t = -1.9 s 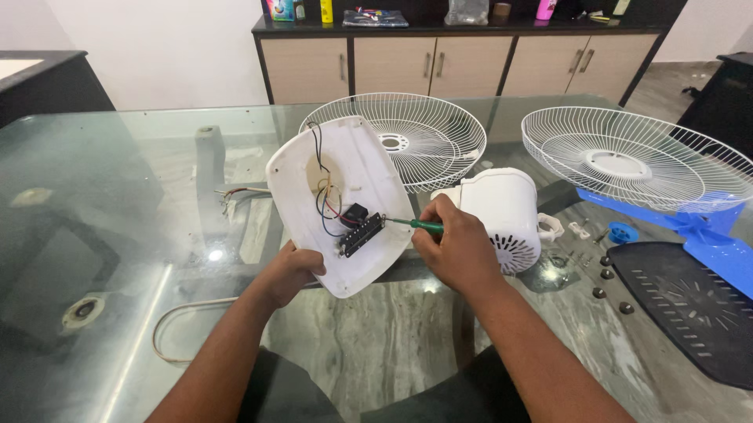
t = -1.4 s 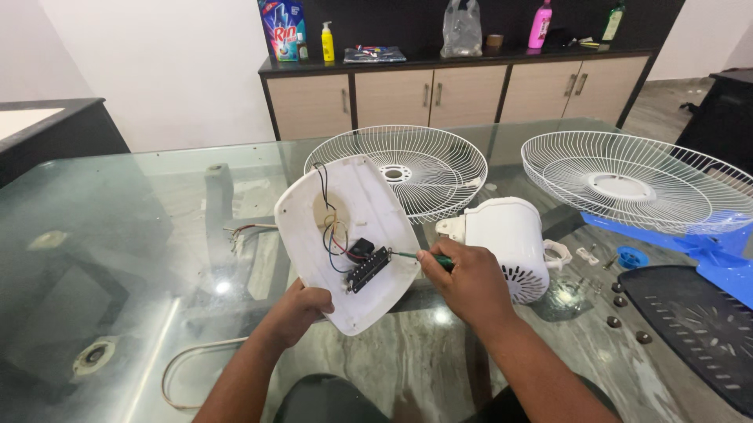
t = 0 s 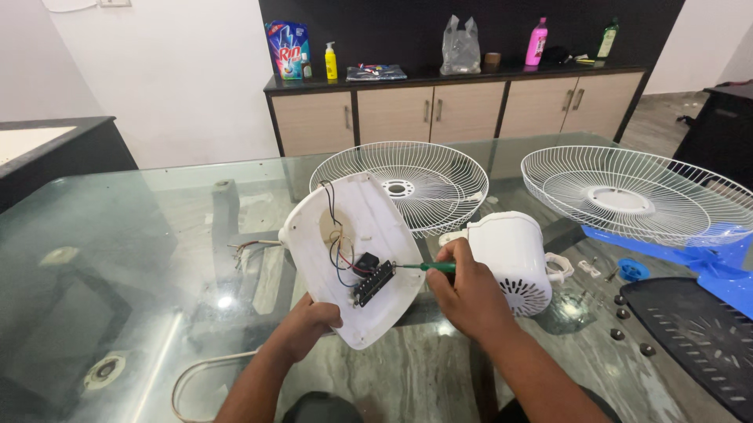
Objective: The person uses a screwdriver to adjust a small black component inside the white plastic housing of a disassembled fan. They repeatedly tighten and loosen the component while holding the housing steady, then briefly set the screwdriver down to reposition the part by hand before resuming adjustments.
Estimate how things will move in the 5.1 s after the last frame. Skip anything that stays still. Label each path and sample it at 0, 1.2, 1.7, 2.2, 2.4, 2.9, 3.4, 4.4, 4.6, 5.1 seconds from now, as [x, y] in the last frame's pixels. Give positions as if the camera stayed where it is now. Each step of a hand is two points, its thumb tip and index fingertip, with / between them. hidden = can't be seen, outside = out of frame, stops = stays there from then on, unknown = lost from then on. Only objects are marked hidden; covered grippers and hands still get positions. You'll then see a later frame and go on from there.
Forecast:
white plastic fan base housing: [355, 257] [356, 260] [352, 258] [359, 256] [359, 260] [359, 268] stops
small black capacitor: [366, 263] [368, 266] [365, 264] [371, 263] [370, 266] [368, 275] stops
left hand: [336, 317]/[349, 306] [336, 319]/[351, 299] [337, 318]/[353, 299] [340, 314]/[351, 302] [335, 321]/[357, 294] [322, 321]/[351, 294] [324, 315]/[348, 283] [334, 316]/[345, 298] [331, 316]/[344, 299] [331, 318]/[345, 281]
right hand: [431, 269]/[444, 260] [427, 270]/[439, 265] [422, 269]/[433, 283] [432, 251]/[433, 265] [445, 248]/[440, 230] [420, 271]/[420, 269] [418, 272]/[419, 277] [421, 274]/[423, 278] stops

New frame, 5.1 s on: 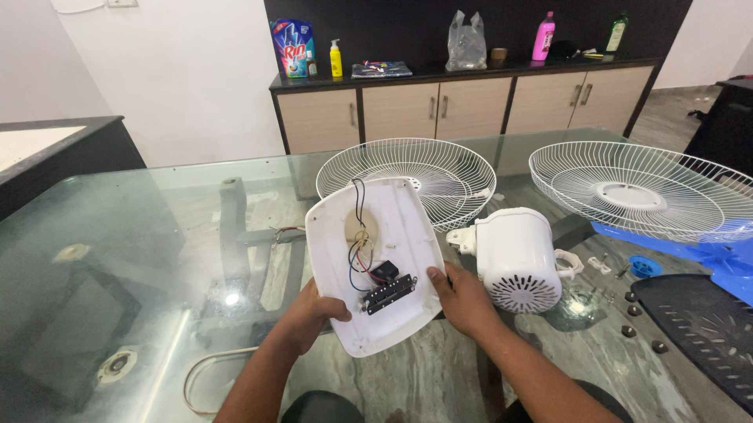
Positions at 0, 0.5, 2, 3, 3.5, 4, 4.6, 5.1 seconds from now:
left hand: [342, 315]/[356, 278] [342, 314]/[366, 281] [341, 285]/[350, 278] [351, 296]/[357, 286] stops
right hand: [433, 270]/[433, 278] [432, 269]/[434, 273] [439, 255]/[440, 242] [456, 258]/[456, 262] [454, 257]/[456, 244] [458, 260]/[453, 261] stops

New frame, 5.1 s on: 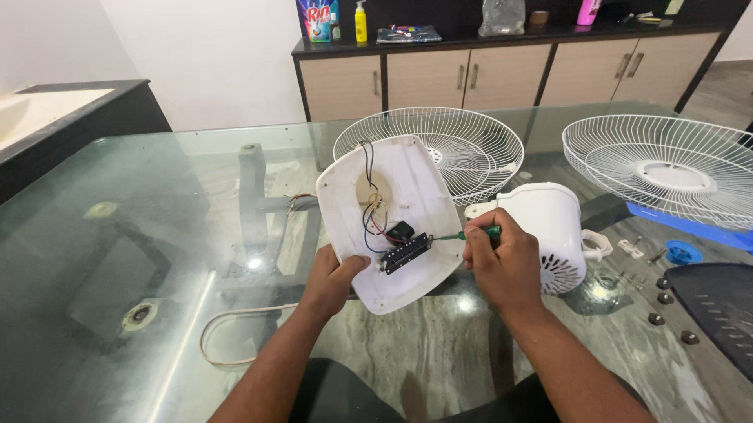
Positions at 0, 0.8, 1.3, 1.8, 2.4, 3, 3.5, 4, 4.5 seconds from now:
left hand: [363, 262]/[372, 253] [364, 272]/[373, 255] stops
right hand: [470, 227]/[468, 232] [452, 232]/[464, 237] [453, 236]/[461, 225] [446, 234]/[461, 236] [446, 239]/[461, 244] [450, 237]/[459, 242] [449, 238]/[461, 229] [449, 238]/[464, 229] [446, 233]/[455, 247]

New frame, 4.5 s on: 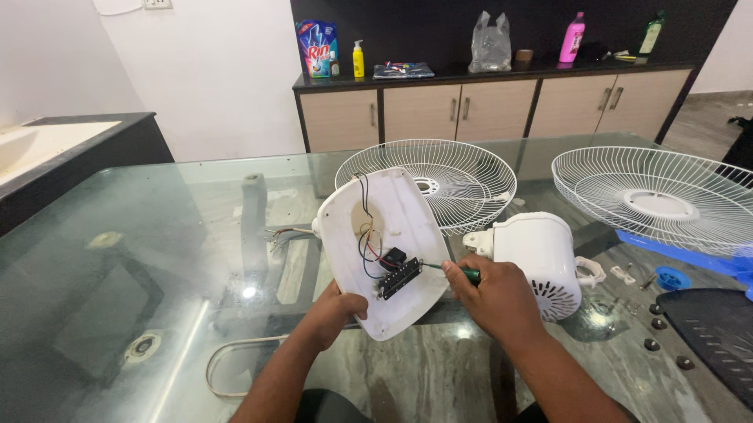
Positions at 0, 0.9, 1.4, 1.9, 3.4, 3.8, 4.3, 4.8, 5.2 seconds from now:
green-handled screwdriver: [455, 271] [460, 265] [462, 267] [466, 265] [422, 333] [425, 354] [439, 363] stops
left hand: [363, 309]/[374, 290] [362, 309]/[374, 294] [359, 309]/[369, 296] [358, 309]/[368, 297] [355, 308]/[368, 281] [362, 301]/[370, 278] [360, 274]/[338, 232] [389, 281]/[399, 261] [386, 283]/[396, 258]
right hand: [445, 268]/[454, 281] [453, 269]/[467, 261] [451, 274]/[466, 269] [453, 269]/[468, 261] [434, 341]/[432, 328] [434, 358]/[433, 347] [420, 322]/[428, 327] [425, 303]/[420, 255] [418, 299]/[414, 266]

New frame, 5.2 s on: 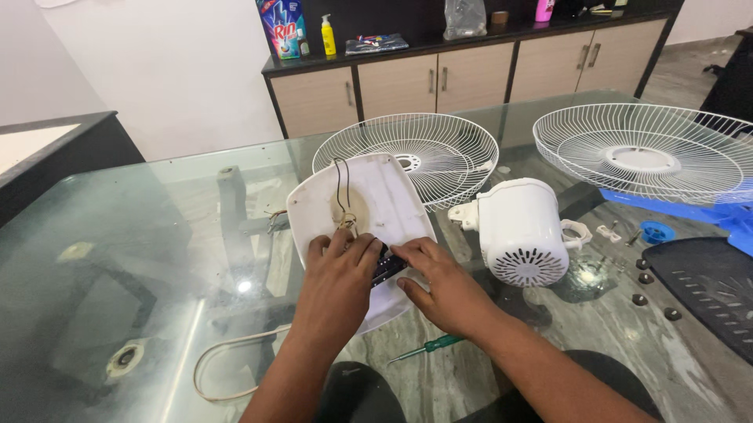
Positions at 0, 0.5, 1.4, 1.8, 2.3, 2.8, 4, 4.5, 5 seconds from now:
white plastic fan base housing: [361, 241] [358, 244] [335, 249] [341, 249] [335, 250] [334, 248] [339, 249] [345, 243] [337, 250]
left hand: [366, 271]/[375, 243] [372, 269]/[372, 227] [368, 247]/[353, 224] [365, 245]/[355, 222] [366, 253]/[361, 239] [370, 257]/[360, 234] [359, 258]/[364, 231] [365, 253]/[356, 218] [358, 256]/[349, 218]
right hand: [401, 284]/[395, 250] [398, 290]/[381, 248] [385, 308]/[376, 245] [384, 313]/[372, 253] [384, 312]/[376, 261] [463, 226]/[461, 208] [604, 268]/[604, 261] [616, 239]/[627, 233] [368, 209]/[363, 187]

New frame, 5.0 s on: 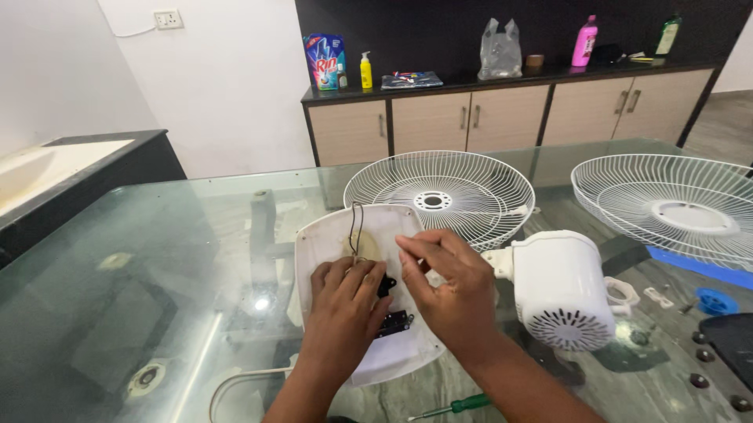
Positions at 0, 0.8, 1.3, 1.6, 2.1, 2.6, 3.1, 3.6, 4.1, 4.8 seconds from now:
white plastic fan base housing: [368, 294] [372, 290] [375, 288] [374, 287] [379, 285] stops
small black capacitor: [385, 286] [388, 282] [392, 285] [391, 286] [394, 285] [395, 279] stops
left hand: [389, 301]/[382, 262] [393, 298]/[385, 265] [393, 297]/[389, 269] [393, 299]/[389, 269] [394, 300]/[395, 272] [345, 274]/[349, 280] [338, 271]/[340, 280] stops
right hand: [404, 258]/[402, 236] [403, 290]/[402, 276] [402, 290]/[404, 278] [399, 292]/[398, 280] [402, 292]/[401, 284] [408, 293]/[408, 284] [406, 290]/[407, 281] [409, 290]/[409, 280] stops

